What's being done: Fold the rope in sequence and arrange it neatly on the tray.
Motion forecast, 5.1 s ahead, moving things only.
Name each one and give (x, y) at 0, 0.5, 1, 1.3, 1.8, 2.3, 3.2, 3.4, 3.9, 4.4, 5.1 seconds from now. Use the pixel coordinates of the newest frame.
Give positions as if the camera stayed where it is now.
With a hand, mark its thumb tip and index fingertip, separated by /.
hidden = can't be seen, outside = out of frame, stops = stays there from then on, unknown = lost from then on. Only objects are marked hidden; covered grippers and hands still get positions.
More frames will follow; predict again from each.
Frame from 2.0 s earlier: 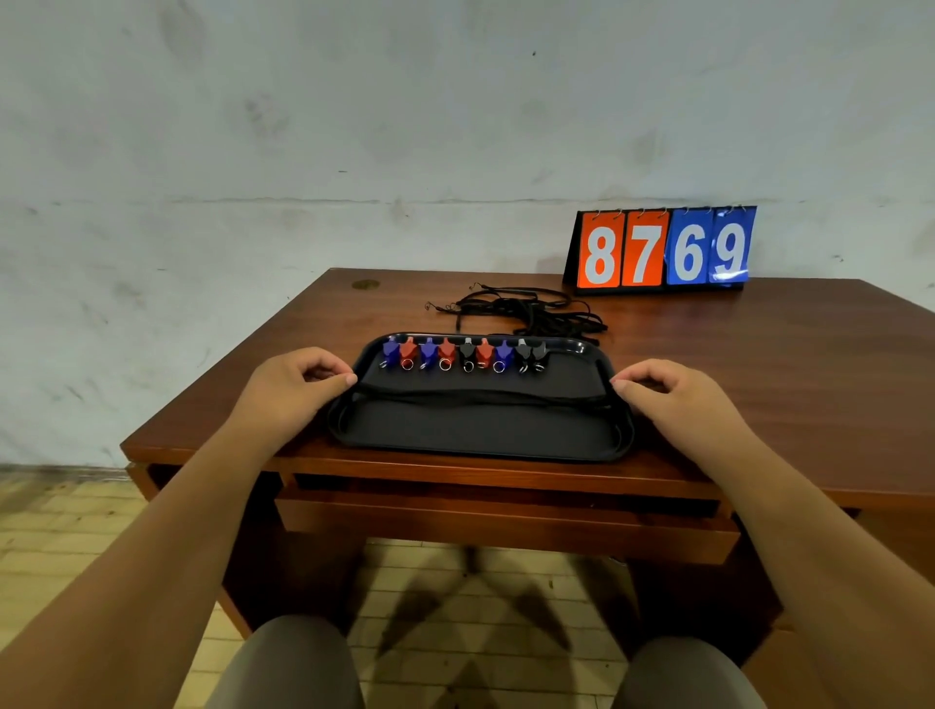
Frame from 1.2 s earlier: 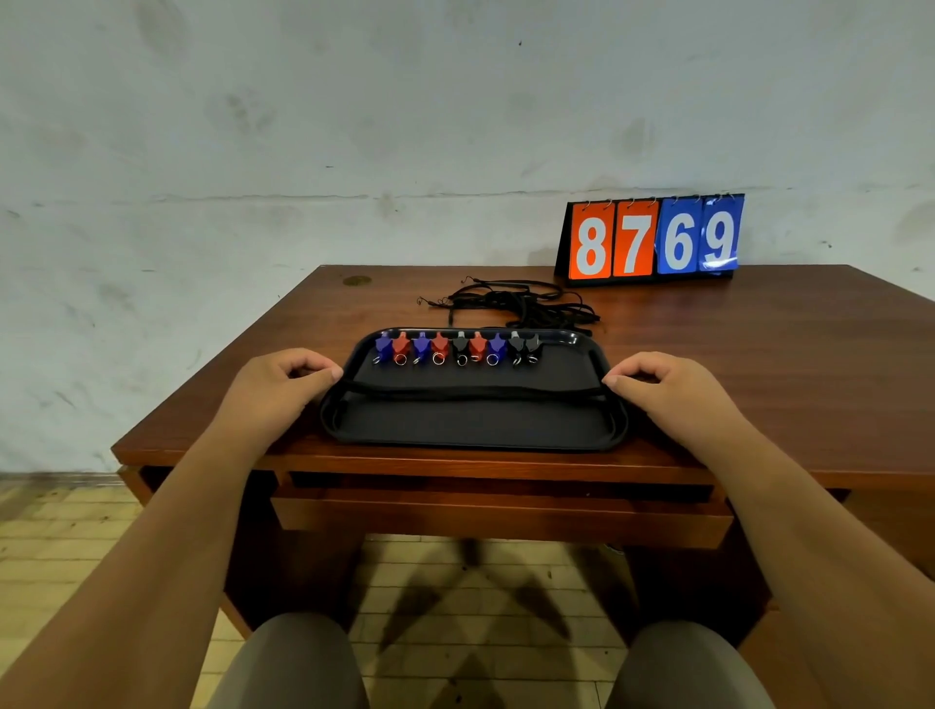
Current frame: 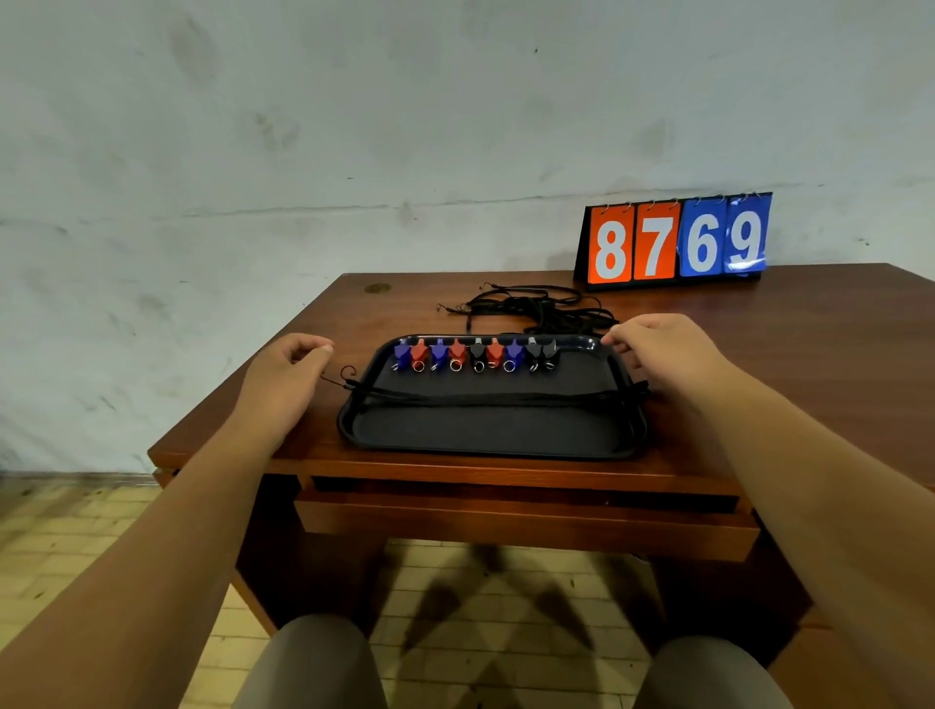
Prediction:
black lanyard rope: hidden hidden hidden (525, 309) (555, 288) (530, 272) (503, 229) (496, 257) (481, 333) (494, 369) (491, 392)
left hand: (327, 342)/(335, 342) (433, 299)/(446, 301) (483, 328)/(454, 327) (490, 299)/(490, 305) (565, 223)/(570, 227) (511, 141)/(514, 150) (333, 171)/(342, 171) (340, 235)/(347, 234) (342, 314)/(365, 317) (364, 366)/(376, 369) (362, 374)/(372, 386)
right hand: (614, 332)/(601, 343) (603, 288)/(589, 300) (606, 299)/(594, 313) (607, 297)/(594, 309) (560, 267)/(558, 253) (512, 207)/(511, 208) (515, 232)/(515, 243) (534, 256)/(538, 271) (599, 318)/(588, 338) (614, 360)/(614, 365) (612, 388)/(606, 387)

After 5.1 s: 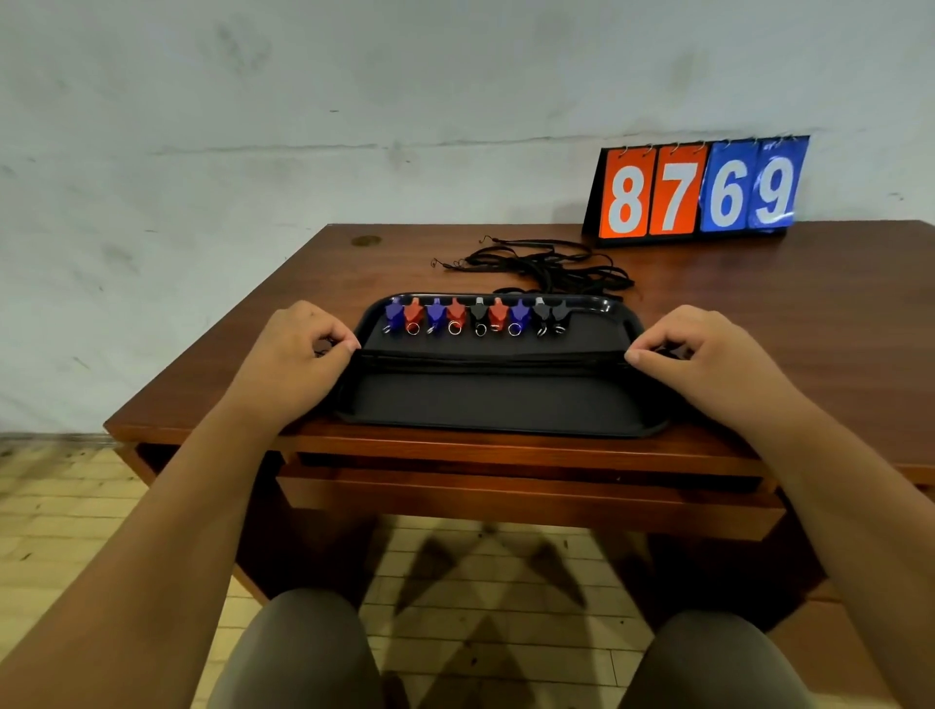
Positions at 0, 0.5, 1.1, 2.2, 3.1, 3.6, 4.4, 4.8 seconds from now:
black lanyard rope: hidden hidden hidden hidden hidden (577, 292) (645, 248) (672, 241)
left hand: (349, 339)/(361, 352) (348, 336)/(363, 345) (348, 345)/(363, 355) (351, 341)/(362, 348) (511, 260)/(519, 270) (564, 289)/(536, 293) (635, 225)/(640, 231) (621, 198)/(615, 210)
right hand: (632, 357)/(626, 356) (628, 359)/(619, 360) (625, 371)/(628, 377) (623, 368)/(628, 374) (645, 255)/(629, 273) (644, 262)/(627, 282) (641, 253)/(644, 214) (674, 241)/(653, 246)

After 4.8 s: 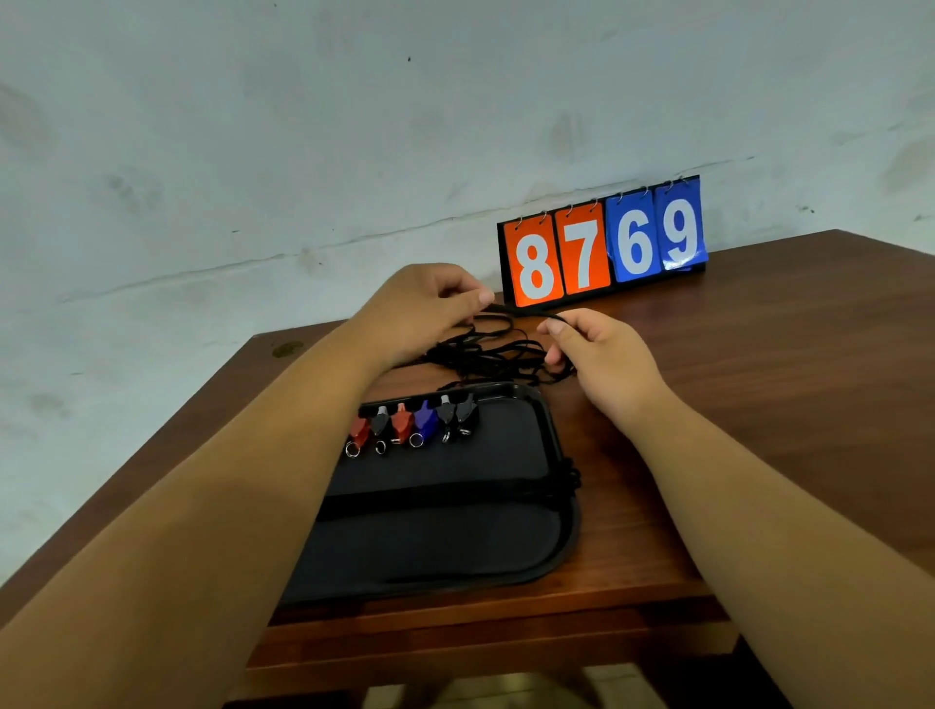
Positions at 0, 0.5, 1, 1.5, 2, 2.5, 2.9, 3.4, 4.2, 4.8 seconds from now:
black lanyard rope: (555, 322) (520, 320) (463, 334) (405, 347) (361, 397) (372, 455) (381, 490) (384, 491) (385, 490) (399, 494)
left hand: (487, 291)/(488, 301) (430, 297)/(428, 299) (319, 345)/(330, 329) (221, 355)/(228, 348) (168, 420)/(170, 403) (178, 478)/(193, 463) (199, 492)/(203, 482) (198, 488)/(213, 484) (187, 494)/(217, 496) (153, 485)/(190, 479)
right hand: (560, 320)/(542, 327) (558, 325)/(538, 332) (532, 339)/(526, 348) (538, 337)/(538, 352) (514, 380)/(514, 397) (525, 431)/(522, 445) (522, 448)/(519, 460) (524, 446)/(519, 457) (526, 441)/(520, 453) (562, 413)/(539, 424)

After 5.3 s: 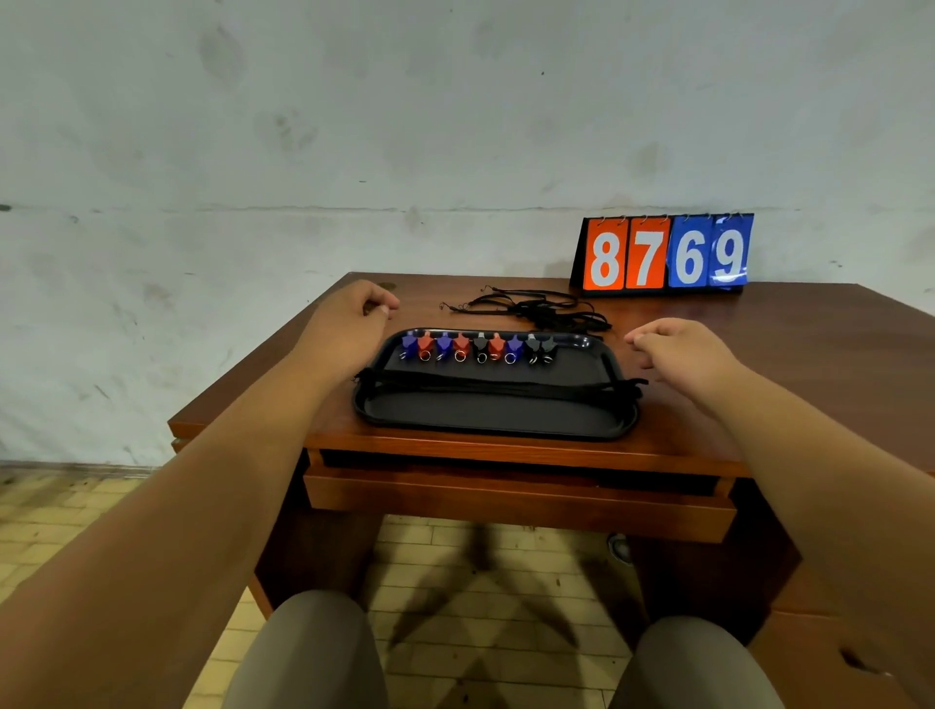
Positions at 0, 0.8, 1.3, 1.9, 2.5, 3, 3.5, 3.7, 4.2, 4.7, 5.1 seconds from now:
black lanyard rope: hidden (548, 289) (548, 289) (547, 296) (554, 297) (552, 279) (554, 226) (546, 195) (526, 214) (519, 188) (524, 223)
left hand: (381, 304)/(396, 301) (474, 295)/(485, 294) (493, 280)/(505, 285) (491, 278)/(509, 279) (508, 281)/(518, 283) (559, 243)/(564, 246) (568, 115)/(571, 120) (558, 57)/(557, 72) outside/(516, 4) (474, 5)/(489, 3) (458, 28)/(472, 27)
right hand: (640, 333)/(620, 338) (612, 295)/(594, 299) (608, 275)/(592, 278) (616, 286)/(602, 288) (613, 285)/(599, 288) (594, 270)/(593, 248) (568, 177)/(566, 166) (551, 124)/(545, 118) (526, 56)/(516, 72) (502, 66)/(493, 74) (502, 92)/(488, 104)

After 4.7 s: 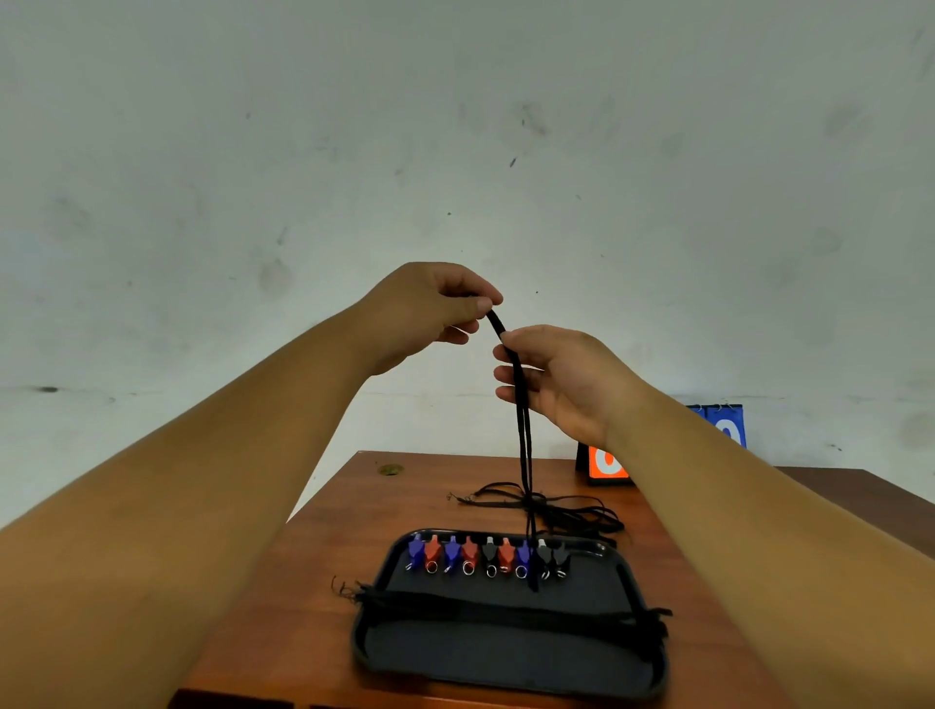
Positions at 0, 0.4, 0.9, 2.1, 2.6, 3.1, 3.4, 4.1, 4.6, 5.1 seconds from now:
black lanyard rope: (524, 439) (531, 468) (546, 454) (511, 533) (504, 574) (495, 600) (496, 601) (504, 611) stops
left hand: (483, 304)/(495, 302) (471, 317)/(482, 314) (444, 369)/(453, 366) (390, 522)/(388, 520) (374, 553)/(381, 554) (368, 576)/(376, 569) (370, 577)/(375, 570) (350, 562)/(365, 561) (366, 560)/(380, 562) (429, 514)/(444, 513)
right hand: (506, 344)/(499, 347) (507, 362)/(495, 368) (505, 402)/(494, 411) (618, 529)/(608, 550) (632, 571)/(636, 589) (619, 607)/(630, 618) (619, 609)/(631, 622) (652, 573)/(642, 594) (648, 564)/(635, 576) (632, 539)/(618, 546)

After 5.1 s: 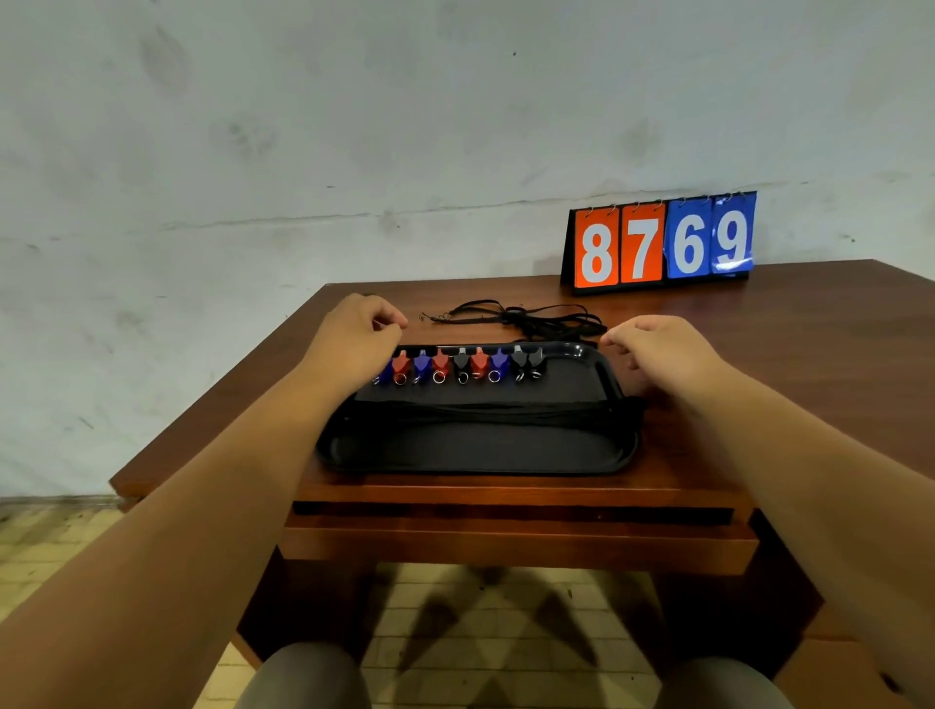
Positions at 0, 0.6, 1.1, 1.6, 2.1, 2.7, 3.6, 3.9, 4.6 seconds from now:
black lanyard rope: (501, 311) (501, 311) (505, 316) (515, 311) (525, 277) (507, 234) (493, 260) (452, 276) (452, 281)
left hand: (387, 323)/(405, 322) (449, 291)/(460, 292) (451, 303)/(450, 304) (484, 274)/(486, 276) (509, 173)/(516, 173) (502, 49)/(512, 37) (401, 131)/(407, 126) (396, 125)/(403, 124) (367, 120)/(375, 119)
right hand: (614, 331)/(598, 341) (620, 288)/(608, 292) (615, 295)/(601, 297) (620, 296)/(604, 298) (592, 262)/(583, 265) (522, 143)/(521, 124) (473, 181)/(449, 194) (442, 166)/(414, 188) (400, 145)/(395, 157)

